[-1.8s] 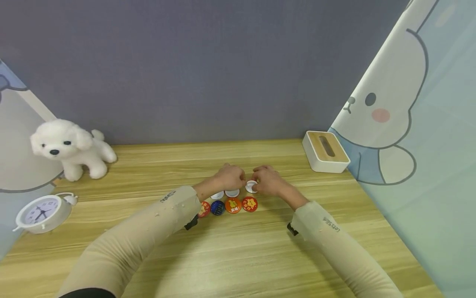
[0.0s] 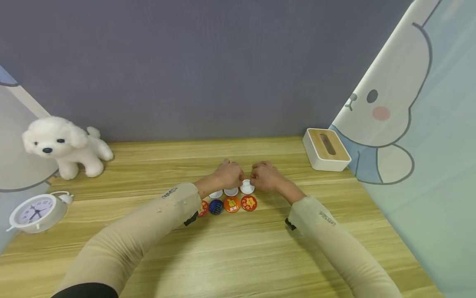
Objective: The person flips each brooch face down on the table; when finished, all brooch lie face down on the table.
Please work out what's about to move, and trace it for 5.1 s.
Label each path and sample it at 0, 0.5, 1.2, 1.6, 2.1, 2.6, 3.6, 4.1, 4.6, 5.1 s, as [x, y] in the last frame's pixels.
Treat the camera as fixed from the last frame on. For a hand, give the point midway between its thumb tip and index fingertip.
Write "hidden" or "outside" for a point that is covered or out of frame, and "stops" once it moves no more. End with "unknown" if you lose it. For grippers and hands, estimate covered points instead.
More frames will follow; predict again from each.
left hand: [241, 186] [241, 186] [241, 186] [241, 186] [232, 179] [210, 179] [189, 214] [190, 215] [190, 218] [192, 213]
right hand: [252, 185] [251, 185] [251, 185] [251, 185] [251, 181] [237, 178] [201, 213] stops

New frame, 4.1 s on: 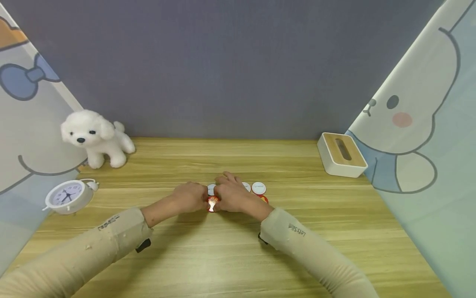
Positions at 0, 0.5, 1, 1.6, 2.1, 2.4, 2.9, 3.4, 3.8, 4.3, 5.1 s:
left hand: [203, 209] [204, 212] [205, 206] [208, 202] [207, 199] [204, 201] [206, 198] [207, 200] [207, 202] [204, 203] [201, 205]
right hand: [214, 211] [213, 206] [213, 208] [209, 209] [218, 204] [219, 203] [219, 203] [214, 198] [214, 202] [216, 201] [218, 203]

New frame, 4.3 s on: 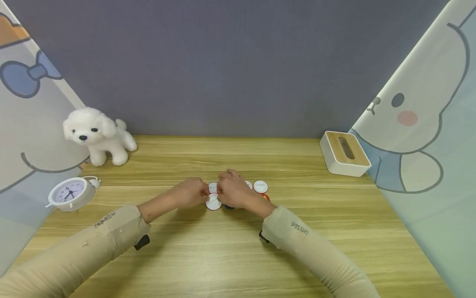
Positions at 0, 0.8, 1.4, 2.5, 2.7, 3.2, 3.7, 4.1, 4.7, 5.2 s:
left hand: [205, 202] [203, 204] [203, 204] [203, 203] [203, 202] [203, 199] [216, 195] [222, 203] stops
right hand: [218, 200] [219, 202] [220, 202] [219, 202] [220, 202] [221, 197] [233, 196] [233, 203] stops

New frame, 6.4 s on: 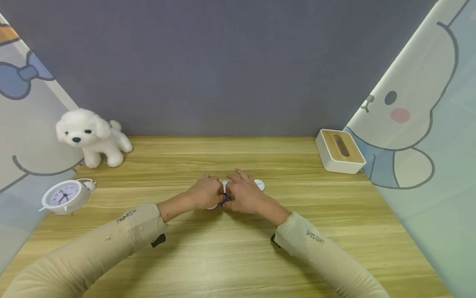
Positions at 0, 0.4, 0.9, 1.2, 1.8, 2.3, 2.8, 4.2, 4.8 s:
right hand: [225, 207] [222, 207] [230, 206] [233, 203] [231, 202] [231, 195] [231, 198] [232, 199] [232, 202]

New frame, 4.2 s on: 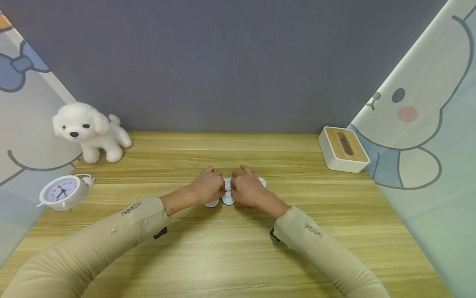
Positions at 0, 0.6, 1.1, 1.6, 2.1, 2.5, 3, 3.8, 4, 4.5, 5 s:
left hand: [220, 198] [223, 200] [222, 202] [220, 201] [219, 200] [223, 196] [235, 198] stops
right hand: [233, 197] [234, 201] [232, 200] [230, 200] [228, 199] [240, 190] [248, 196] [249, 199] [248, 197] [246, 197] [246, 203]

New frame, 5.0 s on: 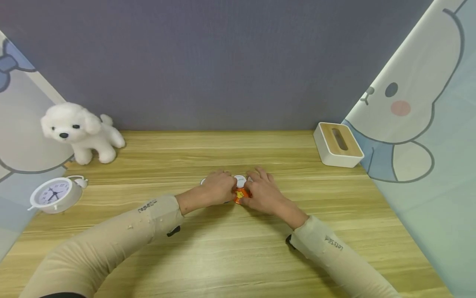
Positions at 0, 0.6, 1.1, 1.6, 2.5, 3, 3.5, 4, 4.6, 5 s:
left hand: [232, 199] [234, 199] [235, 198] [236, 196] [237, 191] [238, 188] [235, 190] [234, 192] stops
right hand: [242, 201] [243, 198] [241, 198] [240, 203] [247, 199] stops

